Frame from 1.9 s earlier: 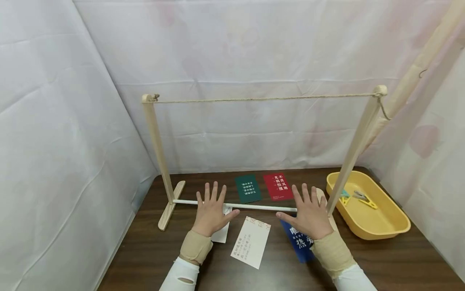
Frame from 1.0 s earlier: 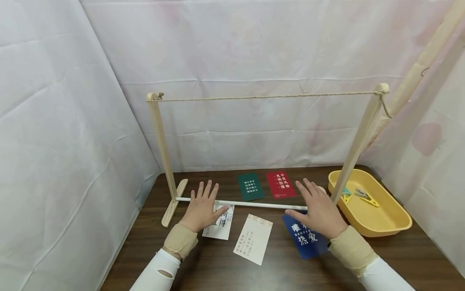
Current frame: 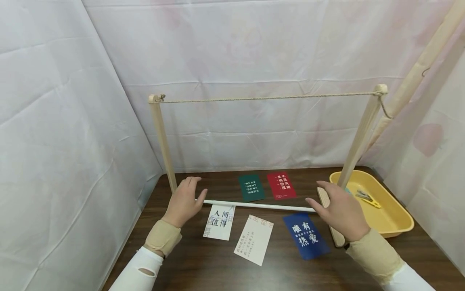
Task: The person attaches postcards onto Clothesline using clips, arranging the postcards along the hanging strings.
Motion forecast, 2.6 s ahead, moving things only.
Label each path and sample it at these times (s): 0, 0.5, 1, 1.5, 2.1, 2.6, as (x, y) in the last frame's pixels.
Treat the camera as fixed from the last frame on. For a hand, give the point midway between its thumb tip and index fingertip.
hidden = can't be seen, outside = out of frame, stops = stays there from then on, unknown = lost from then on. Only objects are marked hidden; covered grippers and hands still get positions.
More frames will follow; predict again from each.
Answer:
left hand: (202, 185) (188, 179) (176, 175) (163, 168) (163, 161) (165, 162)
right hand: (314, 194) (322, 188) (335, 183) (351, 179) (351, 172) (348, 174)

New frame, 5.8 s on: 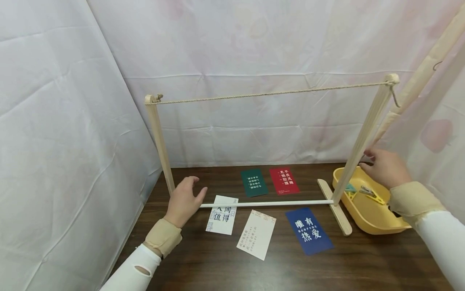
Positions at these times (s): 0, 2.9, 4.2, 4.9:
white postcard with large black characters: (222, 215) (217, 224) (210, 228) (212, 218)
left hand: (200, 186) (214, 230) (206, 228) (207, 216)
right hand: (363, 160) (354, 189) (362, 172) (364, 164)

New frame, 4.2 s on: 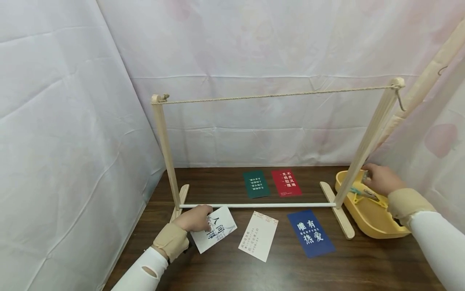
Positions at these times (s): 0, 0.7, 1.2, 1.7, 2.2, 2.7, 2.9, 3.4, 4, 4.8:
white postcard with large black characters: (213, 229) (215, 218) (219, 207) (219, 198) (215, 190) (209, 183) (207, 180) (199, 171) (196, 161) (191, 152)
light blue clothespin: hidden (366, 166) (373, 158) (378, 157) (378, 156) (359, 156) (348, 155) (325, 152) (303, 145) (285, 133)
left hand: (208, 228) (209, 217) (210, 209) (210, 201) (208, 193) (203, 186) (201, 182) (195, 173) (192, 163) (187, 153)
right hand: (365, 175) (368, 167) (375, 160) (384, 158) (381, 157) (359, 156) (353, 160) (331, 154) (307, 145) (289, 134)

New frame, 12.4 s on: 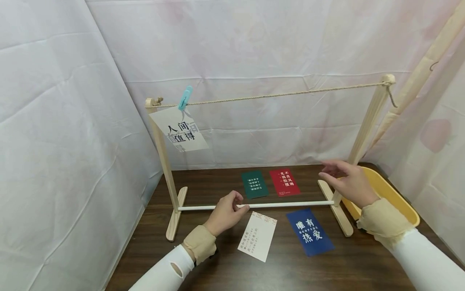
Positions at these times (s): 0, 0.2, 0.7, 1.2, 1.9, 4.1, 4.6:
cream postcard with small handwriting: (257, 236) (257, 236) (257, 236) (258, 236) (256, 236) (256, 230) (254, 217)
left hand: (245, 206) (249, 210) (256, 226) (260, 239) (255, 244) (253, 230) (253, 215)
right hand: (323, 172) (329, 175) (341, 182) (356, 182) (359, 182) unknown

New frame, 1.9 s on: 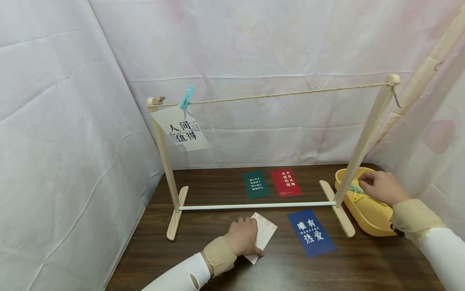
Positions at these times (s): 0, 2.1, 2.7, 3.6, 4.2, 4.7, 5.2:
cream postcard with small handwriting: (257, 237) (257, 231) (255, 218) (246, 200) (241, 193) (237, 187) (236, 181)
yellow clothespin: (357, 196) hidden hidden hidden hidden (371, 183) (373, 179)
left hand: (256, 244) (255, 230) (254, 215) (244, 195) (239, 186) (235, 180) (234, 174)

